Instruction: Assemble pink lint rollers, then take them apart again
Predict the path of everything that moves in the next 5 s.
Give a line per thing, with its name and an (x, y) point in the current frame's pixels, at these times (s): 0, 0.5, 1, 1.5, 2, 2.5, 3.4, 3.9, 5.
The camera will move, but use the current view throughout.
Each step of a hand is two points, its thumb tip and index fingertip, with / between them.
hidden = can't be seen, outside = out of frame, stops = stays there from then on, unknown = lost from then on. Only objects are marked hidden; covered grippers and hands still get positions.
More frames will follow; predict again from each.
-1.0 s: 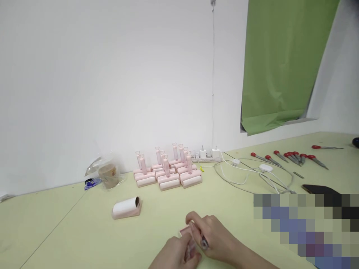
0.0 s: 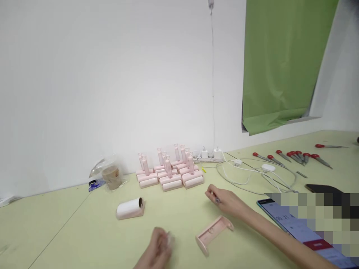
slim clear-handled screwdriver: (217, 199) (226, 186) (213, 191) (201, 196) (189, 200) (206, 213) (205, 228) (202, 258) (210, 247)
pink roller frame: (214, 232) (221, 229) (224, 197) (243, 214) stops
clear handle tube: (168, 240) (210, 222) (214, 213) (219, 204) stops
pink roller frame: (193, 178) (193, 178) (193, 178) (193, 183) (177, 213) (166, 254) (180, 250) (183, 254) (193, 260)
white lint roll: (194, 181) (194, 181) (194, 181) (194, 188) (177, 218) (156, 250) (169, 249) (171, 253) (159, 226)
translucent pink roller cover: hidden hidden hidden hidden (183, 223) (175, 215) stops
clear handle tube: (191, 166) (191, 166) (191, 166) (193, 171) (178, 202) (188, 257) (193, 244) hidden hidden
pink heart-shaped cap: hidden hidden hidden (193, 160) (181, 186) (223, 262) hidden hidden hidden
left hand: (177, 237)/(174, 236) (214, 244)/(208, 217) (226, 201)/(222, 191) (182, 220)/(178, 207) (180, 226)/(168, 204) (171, 219)/(174, 220) (181, 227)/(179, 219) (185, 229)/(177, 223) (167, 222)/(163, 216)
right hand: (211, 193)/(212, 197) (214, 180)/(208, 183) (229, 197)/(229, 195) (197, 184)/(198, 178) (178, 203)/(182, 202) (194, 220)/(181, 215) (190, 230)/(187, 231) (197, 248)/(192, 257) (195, 238)/(194, 248)

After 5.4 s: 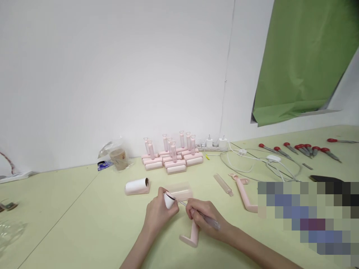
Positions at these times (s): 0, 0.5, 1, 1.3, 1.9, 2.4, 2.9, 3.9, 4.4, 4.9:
slim clear-handled screwdriver: (203, 217) (199, 162) (181, 158) (179, 184) (211, 155) (214, 180) (206, 183) (206, 212) (211, 211) (217, 209)
pink roller frame: (194, 232) (194, 232) (194, 232) (194, 232) (194, 232) (194, 232) (194, 232) (195, 214) (175, 208) (154, 201)
white lint roll: (169, 200) (175, 175) (176, 168) (170, 163) (180, 186) (175, 189) (177, 185) (139, 180) (137, 183) (137, 183)
translucent pink roller cover: (180, 191) (180, 191) (180, 191) (180, 191) (180, 191) (180, 191) (179, 196) (142, 187) (139, 188) (139, 188)
clear handle tube: hidden (217, 229) (217, 229) (217, 229) (217, 229) (217, 229) (217, 229) (211, 218) (205, 209) (200, 199)
pink heart-shaped cap: hidden (243, 241) (243, 241) (243, 241) (243, 241) (243, 241) (243, 241) (238, 227) hidden hidden
left hand: (173, 203)/(170, 197) (179, 179)/(176, 170) (184, 168)/(176, 160) (178, 163)/(168, 157) (184, 191)/(186, 181) (179, 198)/(174, 174) (170, 182)/(171, 169) (142, 184)/(135, 174) unknown
right hand: (191, 210)/(193, 220) (191, 152)/(190, 165) (170, 156)/(173, 156) (172, 180)/(176, 154) (211, 151)/(209, 146) (208, 174)/(205, 169) (203, 179)/(199, 176) (210, 219)/(208, 215) unknown

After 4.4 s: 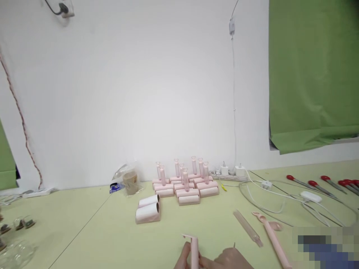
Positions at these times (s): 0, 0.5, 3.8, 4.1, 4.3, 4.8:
slim clear-handled screwdriver: (235, 264) (242, 262) hidden (249, 234) (237, 225) (240, 215)
pink roller frame: (189, 251) (167, 238) outside outside outside (220, 222)
clear handle tube: (227, 259) (219, 244) hidden (167, 247) (191, 243) (239, 225)

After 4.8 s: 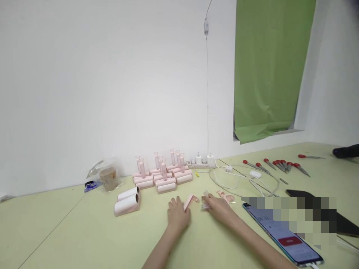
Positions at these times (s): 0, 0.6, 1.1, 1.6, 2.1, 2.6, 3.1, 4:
slim clear-handled screwdriver: (206, 194) (194, 197) (182, 200) (193, 238) (200, 216) (191, 237) (192, 239) (192, 179)
pink roller frame: (189, 202) (209, 199) stops
pink roller frame: (165, 183) (164, 184) (174, 210) (161, 231) (170, 241) (171, 248) stops
white lint roll: (166, 188) (164, 188) (173, 215) (152, 228) (161, 239) (162, 242) (152, 229) (167, 192)
translucent pink roller cover: hidden hidden (176, 221) (173, 207) stops
clear handle tube with heart cap: (164, 170) (163, 172) (174, 193) (186, 227) (193, 244) (193, 252) (198, 255) (198, 255)
left hand: (185, 209)/(178, 198) (173, 210)/(169, 197) (175, 222)/(169, 205) (150, 205)/(164, 215) (173, 224)/(170, 220) (175, 226)/(172, 223) (162, 220)/(157, 218) (171, 196)/(167, 185)
right hand: (211, 207)/(204, 204) (169, 183)/(169, 179) (174, 206)/(176, 199) (184, 234)/(173, 223) (186, 211)/(186, 221) (179, 230)/(176, 236) (179, 229)/(177, 236) (184, 177)/(188, 183)

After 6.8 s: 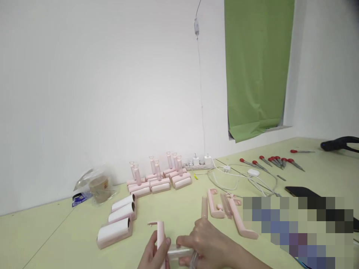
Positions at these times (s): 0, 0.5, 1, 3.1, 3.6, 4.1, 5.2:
slim clear-handled screwdriver: (194, 258) (220, 241) hidden hidden (215, 180) hidden outside
pink roller frame: (161, 241) hidden hidden (191, 211) (191, 211) (198, 203) (204, 205)
clear handle tube with heart cap: (181, 253) hidden hidden hidden hidden hidden (194, 205)
pink roller frame with clear heart-tipped handle: (181, 176) (181, 176) (181, 176) (181, 176) (181, 176) (180, 179) (171, 245)
white lint roll: (183, 182) (183, 182) (183, 182) (183, 182) (183, 182) (182, 185) (159, 240)
right hand: (184, 260)/(182, 253) outside unknown

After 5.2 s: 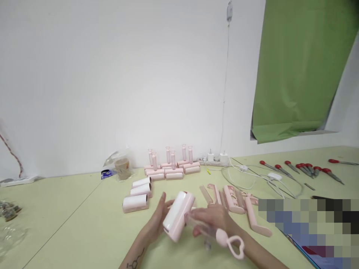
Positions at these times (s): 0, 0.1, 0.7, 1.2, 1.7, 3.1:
slim clear-handled screwdriver: (208, 244) (209, 240) (220, 220) (212, 232) (206, 230) (181, 193)
pink roller frame with clear heart-tipped handle: (186, 217) (179, 226) (190, 230) (189, 238) (187, 243) (187, 243)
white lint roll: (175, 212) (170, 220) (180, 227) (180, 232) (166, 219) (170, 176)
left hand: (164, 192)/(177, 201) (179, 206)/(183, 212) (190, 223)/(188, 212) (191, 227)/(188, 217) (174, 218)/(168, 215) (172, 173)/(164, 169)
right hand: (193, 228)/(190, 222) (198, 222)/(193, 219) (202, 212)/(199, 215) (197, 223)/(188, 222) (192, 222)/(187, 222) (181, 189)/(180, 192)

